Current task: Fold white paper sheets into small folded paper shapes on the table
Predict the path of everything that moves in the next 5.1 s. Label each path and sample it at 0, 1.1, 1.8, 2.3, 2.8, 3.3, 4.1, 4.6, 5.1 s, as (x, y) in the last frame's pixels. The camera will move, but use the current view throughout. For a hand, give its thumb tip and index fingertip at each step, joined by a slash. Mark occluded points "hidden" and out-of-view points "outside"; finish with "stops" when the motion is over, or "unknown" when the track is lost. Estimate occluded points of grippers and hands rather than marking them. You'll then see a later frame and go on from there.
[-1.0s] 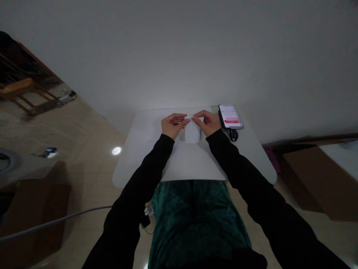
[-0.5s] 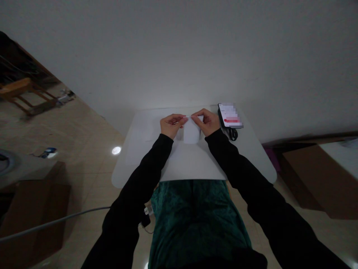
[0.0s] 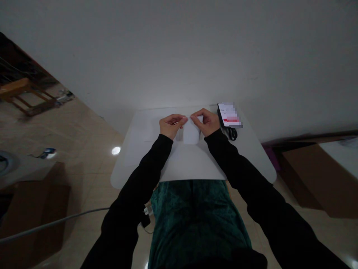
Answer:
folded white paper: (191, 132) (190, 128) (189, 128) (189, 127) (187, 126) (184, 124) (177, 120) (179, 119) (187, 125)
left hand: (188, 118)/(184, 118) (184, 116)/(181, 116) (183, 116)/(179, 116) (183, 116)/(180, 116) (181, 114)/(178, 115) (176, 112)/(173, 112) (168, 109)/(165, 110) (168, 108)/(165, 110) (182, 119)/(179, 111)
right hand: (191, 117)/(193, 119) (196, 112)/(194, 114) (196, 113)/(197, 115) (196, 112)/(197, 114) (192, 116)/(192, 120) (188, 118)/(189, 123) (182, 122)/(183, 128) (187, 119)/(187, 126) (192, 118)/(189, 120)

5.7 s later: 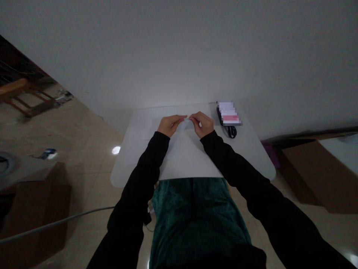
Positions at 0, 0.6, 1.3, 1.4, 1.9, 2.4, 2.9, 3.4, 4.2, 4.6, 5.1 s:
folded white paper: (187, 122) (188, 123) (191, 121) (191, 121) (191, 123) (191, 123) (191, 118) (187, 135) (192, 146) stops
left hand: (184, 121)/(187, 119) (180, 114)/(181, 113) (181, 118)/(182, 111) (181, 118)/(183, 112) (183, 120)/(185, 115) (184, 115)/(181, 118) (181, 115)/(177, 119) (184, 138)/(181, 123) (187, 165)/(191, 159) (188, 166)/(193, 158) (191, 162)/(191, 162)
right hand: (191, 117)/(187, 120) (197, 111)/(196, 114) (197, 112)/(196, 113) (196, 113)/(196, 114) (196, 113)/(195, 115) (197, 109)/(195, 111) (196, 111)/(195, 112) (205, 127)/(199, 113) (206, 154)/(201, 155) (200, 146)/(200, 148) (195, 144)/(198, 146)

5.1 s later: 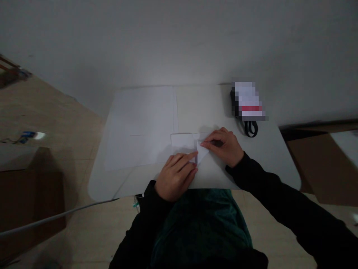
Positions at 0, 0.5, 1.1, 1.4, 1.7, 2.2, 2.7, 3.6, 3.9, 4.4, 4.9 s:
left hand: (196, 170)/(196, 169) (195, 166)/(199, 157) (195, 166)/(199, 155) (190, 163)/(198, 156) (193, 163)/(200, 156) (198, 159)/(198, 157) (198, 158)/(197, 160) (197, 165)/(197, 159) (198, 168)/(196, 159) (198, 168)/(198, 160) (198, 168)/(200, 160)
right hand: (200, 143)/(204, 145) (197, 144)/(197, 145) (197, 143)/(198, 144) (197, 144)/(199, 145) (196, 143)/(199, 145) (196, 143)/(199, 144) (210, 162)/(200, 157) (211, 171)/(197, 166) (214, 168)/(200, 161) (218, 151)/(209, 146) (210, 169)/(198, 171)

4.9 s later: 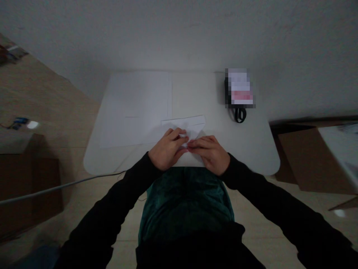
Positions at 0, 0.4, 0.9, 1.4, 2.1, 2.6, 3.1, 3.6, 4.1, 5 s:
left hand: (188, 148)/(190, 142) (155, 147)/(177, 136) (170, 142)/(178, 143) (183, 136)/(179, 138) (186, 130)/(179, 131) (184, 131)/(179, 130) stops
right hand: (199, 149)/(187, 151) (198, 129)/(190, 136) (197, 129)/(191, 136) (190, 140)/(190, 136) (193, 140)/(184, 139) stops

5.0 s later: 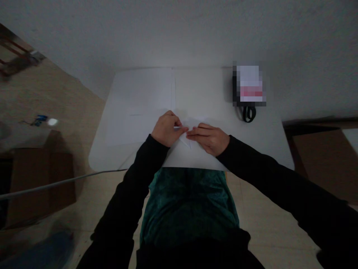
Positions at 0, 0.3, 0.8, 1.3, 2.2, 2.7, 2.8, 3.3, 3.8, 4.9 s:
folded white paper: (186, 132) (184, 129) (184, 130) (185, 130) (183, 131) (182, 132) (182, 131) (181, 133) (184, 109) (196, 109)
left hand: (186, 129)/(180, 129) (181, 127)/(181, 124) (181, 158)/(188, 144) (181, 161)/(192, 146) (191, 167)/(189, 143) (171, 144)/(170, 130) (174, 146)/(174, 132) (194, 170)/(195, 151) (182, 116)/(179, 98) (189, 112)/(188, 89)
right hand: (196, 138)/(185, 138) (193, 135)/(183, 136) (193, 136)/(183, 137) (192, 137)/(183, 139) (192, 138)/(182, 140) (193, 137)/(183, 139) (193, 137)/(183, 139) (193, 138)/(183, 140) (190, 117)/(190, 113) (204, 105)/(214, 100)

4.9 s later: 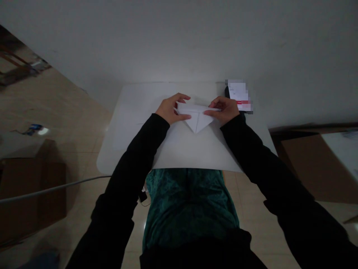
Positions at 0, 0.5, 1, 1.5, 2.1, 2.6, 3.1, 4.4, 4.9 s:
folded white paper: (196, 117) (191, 119) (191, 122) (192, 117) (196, 110) (198, 116) (199, 119) (194, 107) (194, 119)
left hand: (191, 119)/(189, 100) (184, 120)/(182, 109) (186, 126)/(186, 111) (190, 122)/(183, 91) (193, 120)/(193, 107) (192, 125)/(192, 113) (194, 125)/(192, 121) (194, 111)/(196, 109) (191, 127)/(193, 103)
right hand: (203, 113)/(211, 109) (196, 116)/(195, 110) (196, 116)/(197, 115) (199, 111)/(202, 111) (207, 102)/(203, 107) (207, 113)/(200, 113) (204, 115)/(199, 116) (197, 116)/(204, 115) (196, 124)/(202, 119)

